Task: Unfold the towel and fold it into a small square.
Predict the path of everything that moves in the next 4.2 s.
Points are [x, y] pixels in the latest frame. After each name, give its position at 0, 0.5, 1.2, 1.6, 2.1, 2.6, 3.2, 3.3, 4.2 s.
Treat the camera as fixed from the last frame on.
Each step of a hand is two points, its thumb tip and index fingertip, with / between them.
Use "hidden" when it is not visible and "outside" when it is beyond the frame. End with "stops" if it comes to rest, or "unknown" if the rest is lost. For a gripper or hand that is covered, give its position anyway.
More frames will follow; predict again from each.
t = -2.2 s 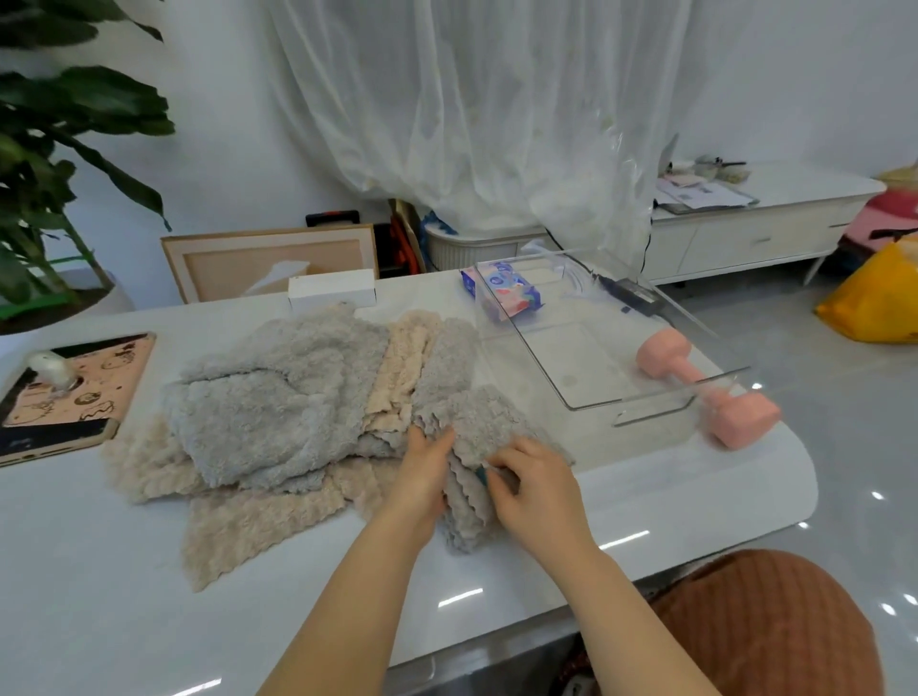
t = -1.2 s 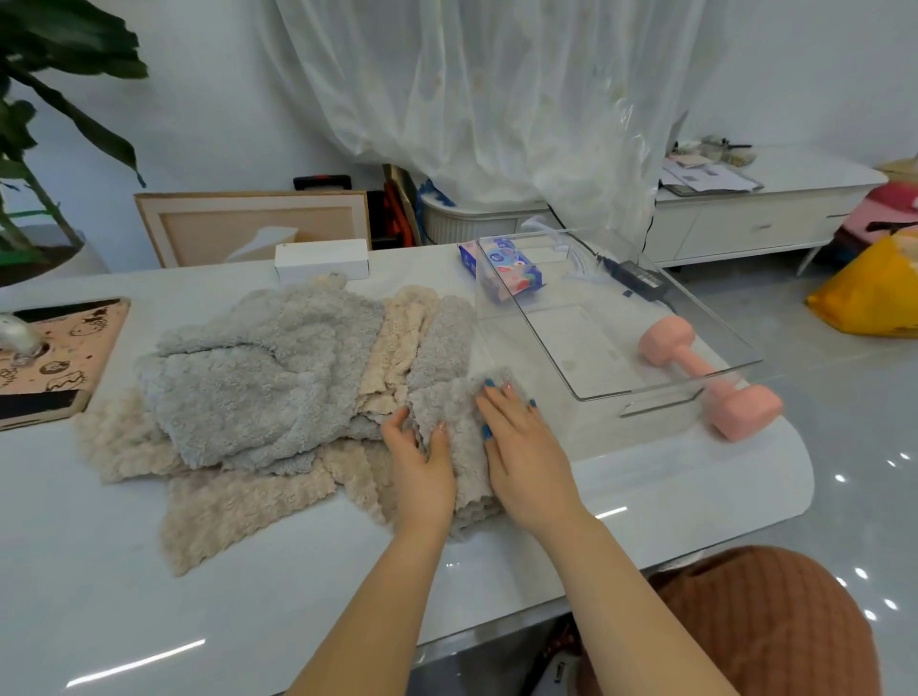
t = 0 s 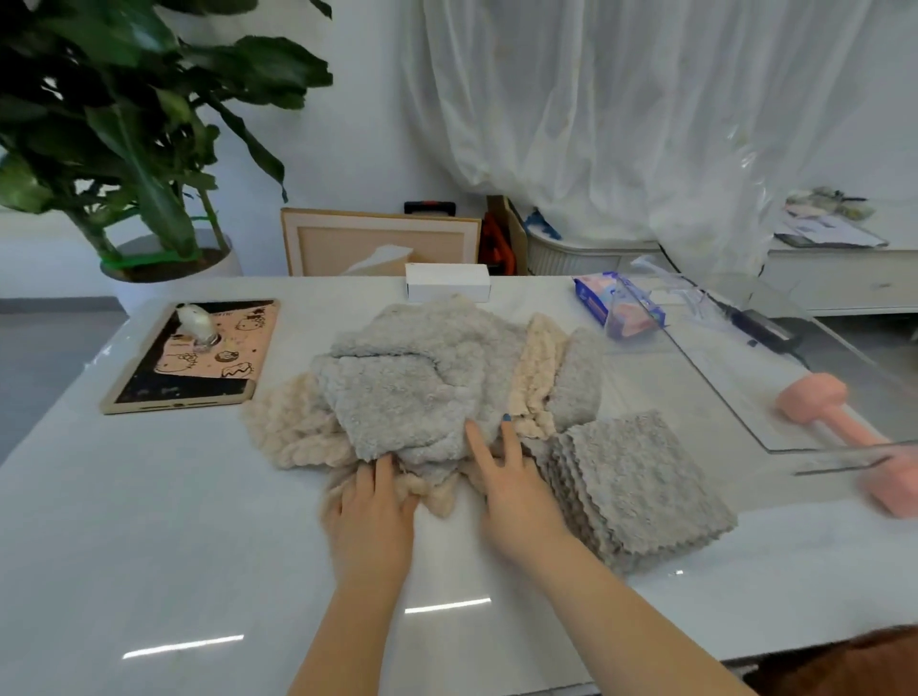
beige towel: [394, 488] [405, 416] [414, 407] [404, 430] [370, 493] [409, 527] [446, 606] [445, 602] [420, 593]
gray towel: [419, 380] [440, 342] [445, 334] [445, 344] stops
pile of gray and beige towels: [459, 385] [472, 355] [471, 346] [488, 350] stops
left hand: [415, 490]/[387, 458] [408, 412]/[409, 396] [401, 414]/[408, 420] [397, 449]/[387, 448] [333, 542]/[361, 499] [379, 502]/[389, 502] [398, 504]/[373, 481] [389, 510]/[361, 466] [395, 505]/[367, 491]
right hand: [494, 491]/[472, 417] [493, 427]/[479, 376] [486, 434]/[487, 409] [400, 468]/[450, 389] [451, 538]/[405, 511] [492, 523]/[469, 519] [477, 501]/[491, 507] [461, 544]/[484, 522] [435, 548]/[461, 492]

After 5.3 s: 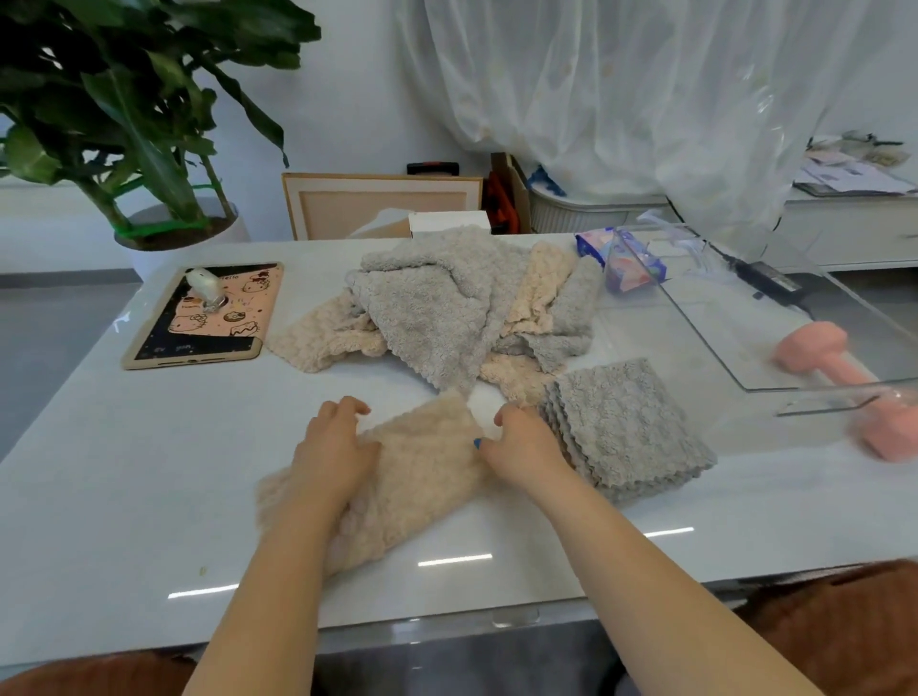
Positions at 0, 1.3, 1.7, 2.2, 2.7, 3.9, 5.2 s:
beige towel: [394, 476] [399, 469] [397, 483] [402, 487] [402, 487] [468, 458] [488, 454]
left hand: [369, 440]/[368, 411] [298, 509]/[288, 497] [304, 531]/[274, 523] [328, 519]/[286, 520] [326, 499]/[264, 487] [461, 465]/[433, 431] [475, 423]/[472, 438]
right hand: [479, 437]/[499, 424] [506, 423]/[506, 428] [507, 435]/[513, 437] [477, 462]/[486, 427] [406, 503]/[405, 455] [512, 467]/[502, 416] [526, 467]/[525, 441]

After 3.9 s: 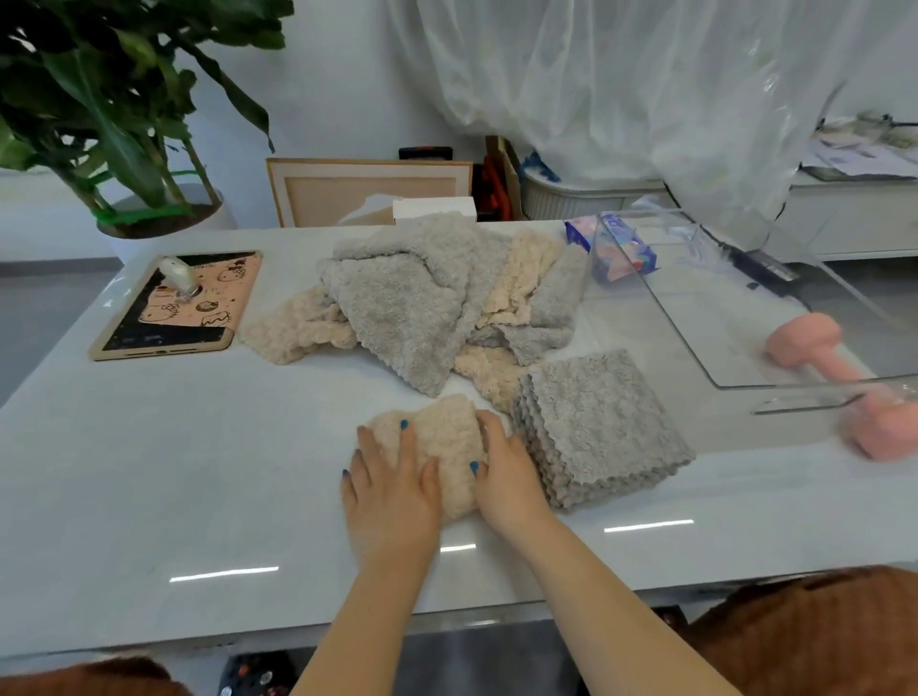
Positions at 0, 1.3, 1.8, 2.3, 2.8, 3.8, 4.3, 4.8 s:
beige towel: [435, 453] [457, 460] [463, 465] [475, 464] [473, 449] [186, 553] stops
beige towel: [491, 373] [491, 373] [491, 373] [491, 373] [497, 331] [253, 409] [315, 444] [312, 400]
pile of gray and beige towels: [456, 299] [456, 299] [456, 299] [456, 299] [470, 281] [298, 313] stops
left hand: [428, 460]/[401, 425] [441, 418]/[440, 432] [438, 444]/[412, 454] [446, 383]/[454, 364] [445, 322]/[442, 323] [99, 310]/[200, 310] [130, 404]/[209, 391] [194, 403]/[191, 377]
right hand: [481, 463]/[473, 410] [493, 464]/[494, 437] [495, 481]/[496, 441] [497, 472]/[495, 414] [482, 477]/[495, 415] [331, 355]/[322, 347] [403, 377]/[389, 380] [412, 346]/[421, 369]

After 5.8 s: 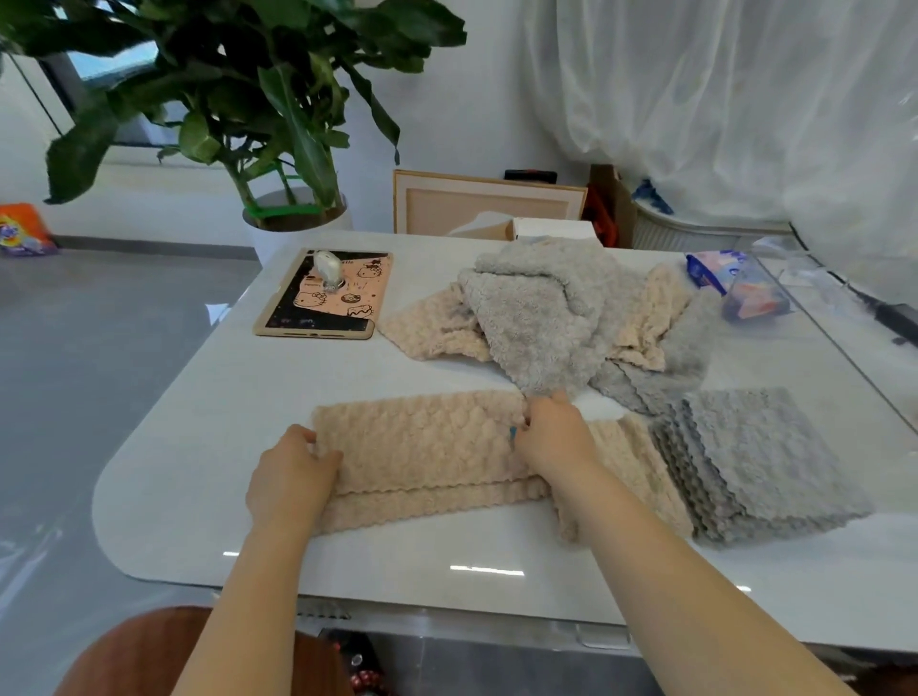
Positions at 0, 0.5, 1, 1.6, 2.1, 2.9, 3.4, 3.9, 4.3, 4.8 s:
beige towel: [423, 456] [424, 459] [421, 461] [473, 451] [461, 448] [443, 441] [452, 466] [475, 440] [615, 433] [658, 430]
left hand: [334, 448]/[314, 437] [334, 480]/[300, 471] [338, 494]/[322, 500] [484, 439]/[445, 376] [413, 423]/[409, 464] [429, 497]/[396, 439] [412, 513]/[417, 471] [469, 426]/[472, 422] [601, 442]/[583, 421] [643, 481]/[629, 445]
right hand: [524, 425]/[524, 432] [533, 445]/[538, 437] [515, 452]/[511, 419] [515, 435]/[503, 449] [490, 454]/[494, 461] [467, 429]/[447, 422] [479, 478]/[502, 480] [474, 460]/[490, 454] [654, 429]/[663, 381] [662, 384]/[670, 386]

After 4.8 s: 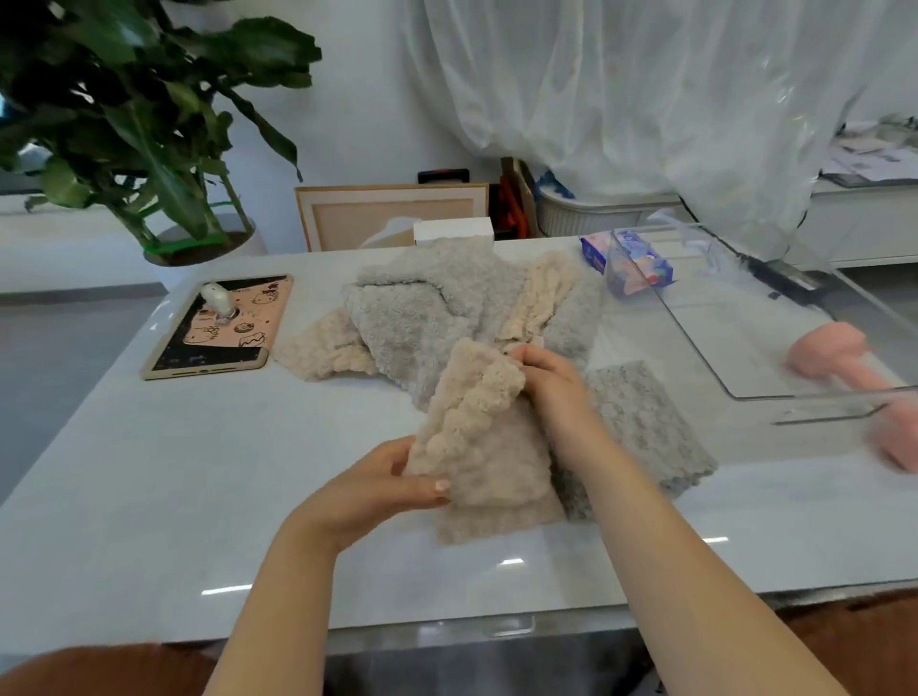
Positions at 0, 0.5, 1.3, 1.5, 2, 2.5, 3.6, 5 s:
beige towel: [480, 428] [467, 457] [473, 472] [469, 468] [469, 464] [510, 449] [477, 435] [432, 450]
gray towel: [430, 309] [430, 309] [430, 309] [430, 309] [430, 309] [430, 309] [408, 310] [260, 433]
left hand: [463, 480]/[471, 444] [447, 471]/[456, 438] [455, 456]/[453, 453] [446, 447]/[441, 468] [447, 459]/[418, 480] [462, 437]/[448, 456] [374, 335]/[376, 322] [122, 421]/[118, 421]
right hand: [504, 378]/[500, 381] [496, 398]/[516, 385] [520, 441]/[492, 394] [525, 451]/[504, 418] [492, 467]/[496, 417] [595, 431]/[577, 397] [505, 440]/[492, 443] [334, 357]/[354, 369]

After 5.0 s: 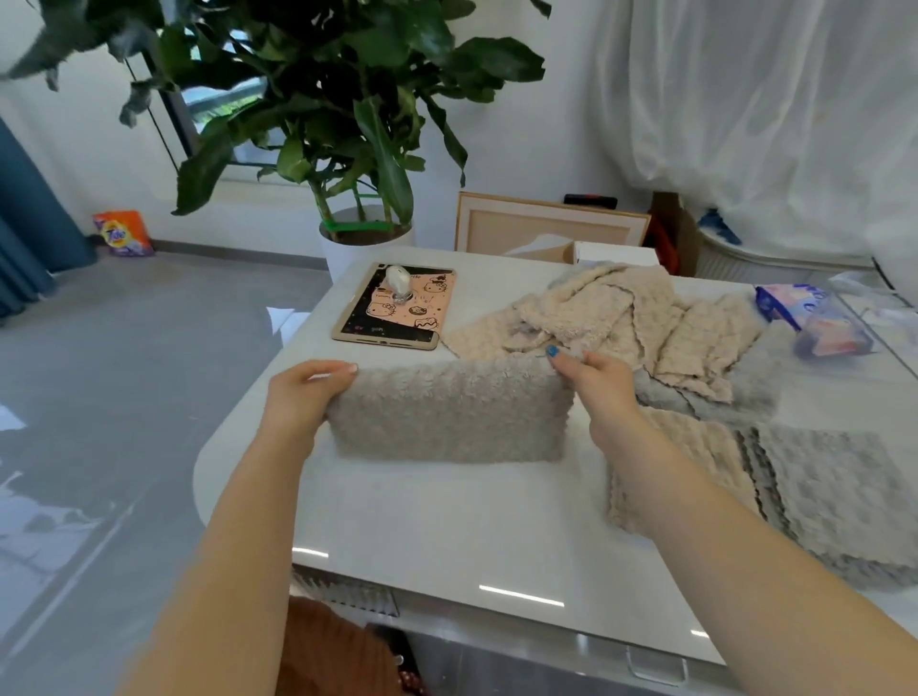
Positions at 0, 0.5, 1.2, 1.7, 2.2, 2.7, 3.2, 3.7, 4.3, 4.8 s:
gray towel: [449, 410] [426, 396] [435, 451] [434, 442] [433, 444] [433, 447] [499, 438] [496, 439] [481, 437] [476, 444]
left hand: [359, 371]/[353, 370] [297, 349]/[287, 330] [348, 440]/[326, 461] [342, 424]/[330, 438] [343, 427]/[325, 424] [352, 444]/[314, 458] [492, 398]/[470, 362] [461, 422]/[429, 407] [426, 467]/[427, 417] [420, 477]/[436, 437]
right hand: [551, 356]/[559, 371] [550, 344]/[565, 362] [529, 449]/[542, 455] [543, 418]/[544, 434] [523, 449]/[536, 434] [517, 457]/[544, 449] [565, 407]/[557, 417] [529, 442]/[539, 437] [524, 438]/[527, 432] [508, 451]/[515, 459]

